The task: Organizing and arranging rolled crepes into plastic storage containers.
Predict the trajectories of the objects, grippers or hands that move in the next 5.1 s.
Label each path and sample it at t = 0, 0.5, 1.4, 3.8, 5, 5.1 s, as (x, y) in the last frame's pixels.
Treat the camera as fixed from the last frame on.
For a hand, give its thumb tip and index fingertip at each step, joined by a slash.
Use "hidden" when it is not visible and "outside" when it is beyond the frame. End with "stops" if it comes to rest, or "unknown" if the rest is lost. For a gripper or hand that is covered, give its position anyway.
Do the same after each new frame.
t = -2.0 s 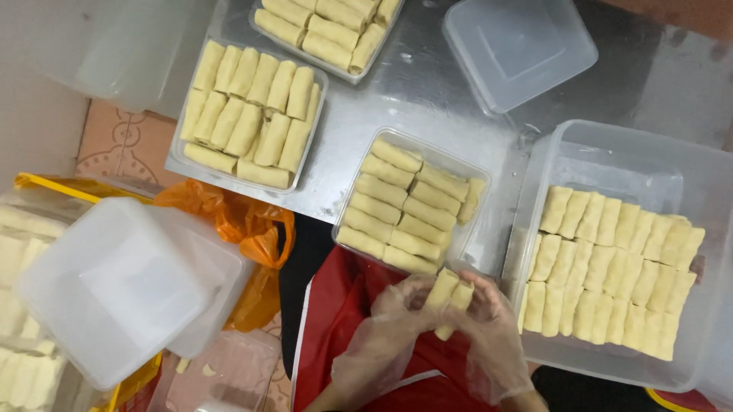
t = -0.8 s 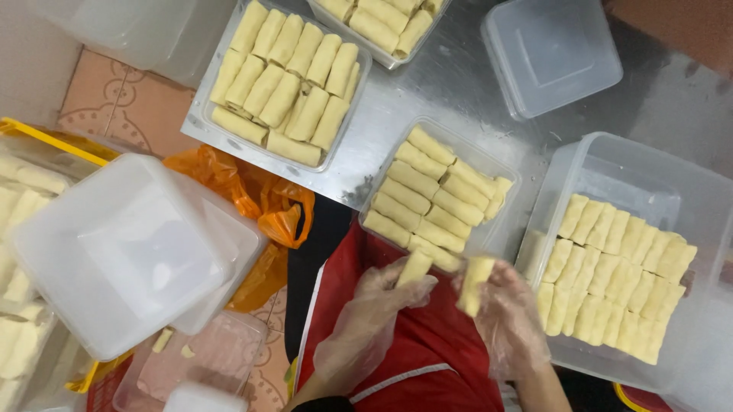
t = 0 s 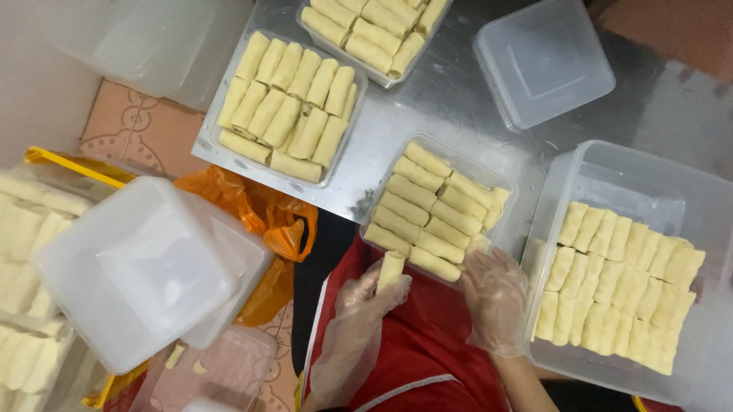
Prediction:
clear container full of rolled crepes: (438, 211) (438, 211) (440, 203) (534, 34) stops
clear square plastic container: hidden hidden hidden (175, 245) (461, 199) (459, 194)
rolled crepe: (474, 252) (470, 248) (479, 244) (566, 72) stops
rolled crepe: (389, 275) (473, 287) hidden (630, 274) (406, 218) (400, 213)
left hand: (404, 282)/(406, 261) (460, 317)/(459, 264) (408, 235)/(390, 226) (183, 292)/(182, 291) (385, 200)/(377, 201) (378, 202)/(372, 205)
right hand: (466, 272)/(469, 258) (488, 286)/(482, 265) (561, 173)/(572, 144) (322, 256)/(313, 228) (403, 224)/(394, 209) (403, 219)/(394, 208)

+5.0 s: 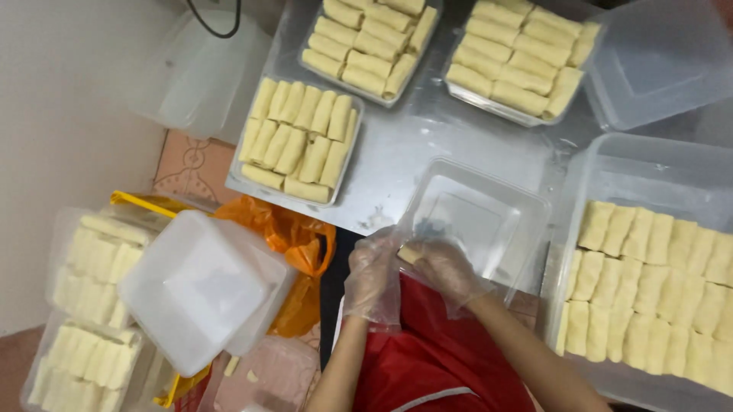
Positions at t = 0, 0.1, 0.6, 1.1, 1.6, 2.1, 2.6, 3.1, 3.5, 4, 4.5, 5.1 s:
rolled crepe: (412, 255) (408, 250) (427, 263) stops
pair of rolled crepes: hidden hidden (598, 212) (612, 202) (636, 205) (437, 231) (426, 240) stops
small bunch of rolled crepes: hidden hidden hidden hidden hidden (627, 230) (627, 230) (650, 231) (643, 233) (638, 236) (647, 235) (495, 209)
left hand: (388, 240)/(384, 241) (384, 242)/(380, 245) (432, 242)/(428, 237) (620, 371)/(652, 356) (643, 399)/(675, 374) (416, 278)/(414, 267) (402, 283)/(411, 268) (540, 364)/(552, 350) (627, 375)/(650, 358) (627, 379)/(642, 361) (622, 388)/(635, 365) (491, 361)/(504, 348)
right hand: (412, 261)/(403, 246) (412, 256)/(403, 245) (612, 192)/(600, 185) (589, 211)/(612, 198) (619, 210)/(641, 194) (453, 216)/(460, 213) (466, 235)/(461, 225) (642, 213)/(667, 203) (639, 224)/(667, 222) (619, 227)/(633, 222) (624, 225)/(630, 209) (509, 183)/(511, 178)

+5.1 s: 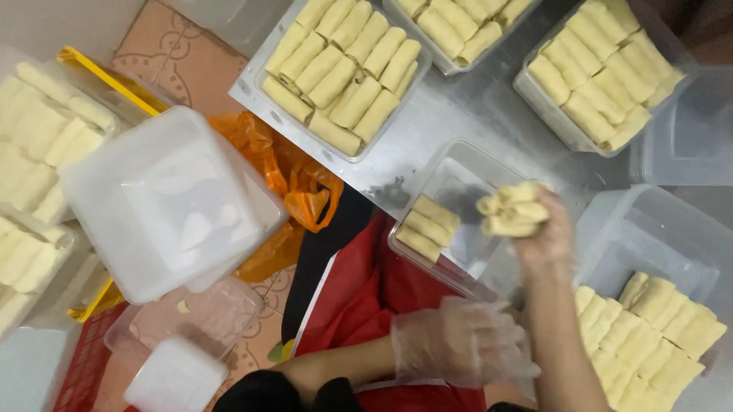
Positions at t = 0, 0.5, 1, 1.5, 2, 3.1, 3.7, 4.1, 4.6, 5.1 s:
small bunch of rolled crepes: (513, 211) (460, 179) (458, 182) (448, 183) (456, 194) (453, 195) (445, 193) stops
rolled crepe: hidden hidden hidden hidden hidden hidden hidden hidden (657, 290) (635, 278)
left hand: (512, 369)/(531, 360) (403, 247)/(385, 239) (402, 250)/(390, 238) (398, 256)/(402, 248) (399, 258)/(401, 242) (419, 248)/(407, 212) (443, 279)/(421, 231) (446, 275)/(423, 227) (441, 272)/(431, 222) (446, 267)/(426, 223)
right hand: (539, 191)/(538, 185) (477, 161)/(478, 178) (472, 181)/(469, 166) (442, 190)/(455, 156) (453, 200)/(455, 176) (498, 196)/(486, 177) (433, 259)/(432, 236) (419, 269)/(436, 228) (476, 222)/(459, 186) (607, 276)/(662, 268)

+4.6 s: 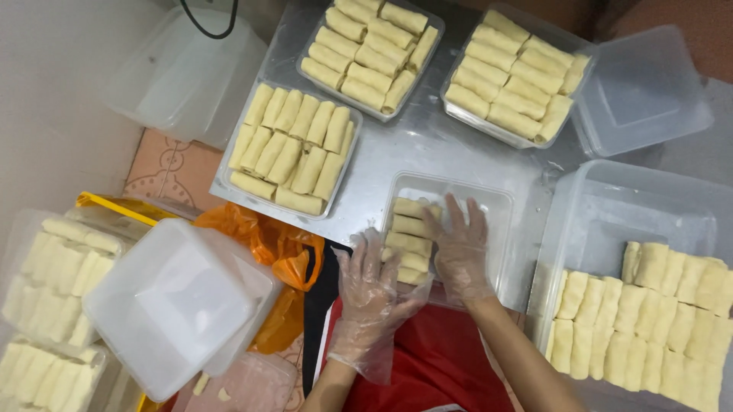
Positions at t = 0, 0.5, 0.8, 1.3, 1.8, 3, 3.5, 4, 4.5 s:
rolled crepe: (631, 261) (632, 254) (585, 238) (473, 199) (418, 199) (424, 191) stops
large bunch of rolled crepes: hidden hidden hidden hidden hidden (645, 291) (645, 291) (645, 291) (683, 267)
left hand: (422, 294)/(398, 250) (425, 288)/(396, 252) (425, 286)/(394, 251) (434, 288)/(401, 223) (422, 271)/(394, 204) (377, 254)/(374, 246) (374, 251)/(374, 256) (383, 244)/(380, 264) (390, 248)/(390, 237)
right hand: (449, 239)/(423, 210) (610, 258)/(661, 237) (627, 242)/(637, 245) (467, 206)/(474, 184) (451, 205)/(454, 186) (416, 225)/(431, 188) (418, 241)/(445, 183) (400, 288)/(434, 207) (642, 267)/(700, 259)

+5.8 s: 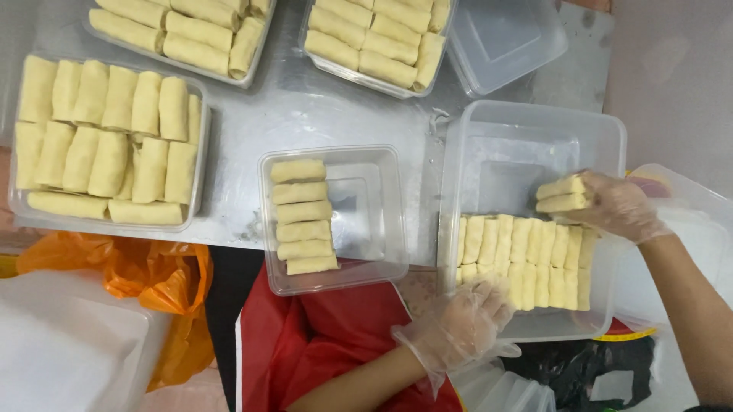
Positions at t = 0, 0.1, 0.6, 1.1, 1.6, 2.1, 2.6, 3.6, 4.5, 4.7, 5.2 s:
large bunch of rolled crepes: (565, 195) (594, 190) (372, 323) (307, 373) (271, 360) (273, 375) (271, 379) (191, 394) (259, 380) (265, 385) (250, 373)
rolled crepe: hidden hidden hidden hidden hidden (292, 376) (289, 375) (249, 311) (228, 340) stops
pair of rolled crepes: hidden hidden hidden hidden hidden hidden hidden hidden (291, 358) (332, 340) (283, 272)
left hand: (516, 352)/(502, 301) (521, 357)/(513, 301) (380, 319)/(366, 288) (309, 381)/(299, 340) (279, 368)/(262, 337) (292, 394)/(262, 353) (292, 398)/(267, 363) (200, 358)/(206, 353) (286, 387)/(275, 337) (312, 377)/(301, 344) (270, 355)/(261, 334)
right hand: (560, 220)/(567, 191) (583, 206)/(594, 177) (406, 362)/(415, 275) (350, 372)/(346, 318) (318, 361)/(310, 308) (320, 375)/(331, 298) (334, 360)/(336, 308) (286, 328)/(260, 297) (313, 389)/(306, 322) (330, 386)/(325, 332) (300, 268)/(295, 249)

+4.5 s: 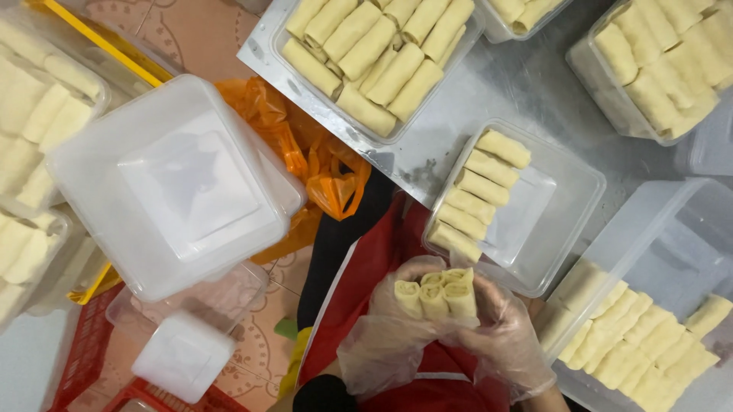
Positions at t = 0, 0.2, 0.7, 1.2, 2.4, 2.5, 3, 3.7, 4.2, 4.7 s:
large bunch of rolled crepes: (436, 295) (421, 301) (402, 283) (429, 276) (409, 282) (406, 283) (525, 216) (484, 174) (490, 173) (490, 173)
pair of rolled crepes: (460, 293) (482, 297) (464, 214) (463, 234) stops
pair of rolled crepes: hidden hidden hidden (442, 277) (469, 201) (471, 200) (477, 202) stops
left hand: (461, 315)/(445, 266) (454, 318)/(442, 283) (406, 276)/(403, 254) (435, 274)/(436, 245) (429, 275)/(416, 250) (419, 263)/(415, 253) (421, 278)/(412, 227) (466, 217)/(472, 178) (446, 260)/(453, 227) (476, 261)/(503, 176)
right hand: (451, 329)/(460, 268) (458, 333)/(462, 285) (480, 218)/(476, 199) (435, 308)/(456, 244) (477, 203)/(474, 186) (481, 208)/(480, 189) (509, 235)/(521, 201) (490, 209)/(498, 181) (477, 260)/(477, 240) (673, 307)/(675, 300)

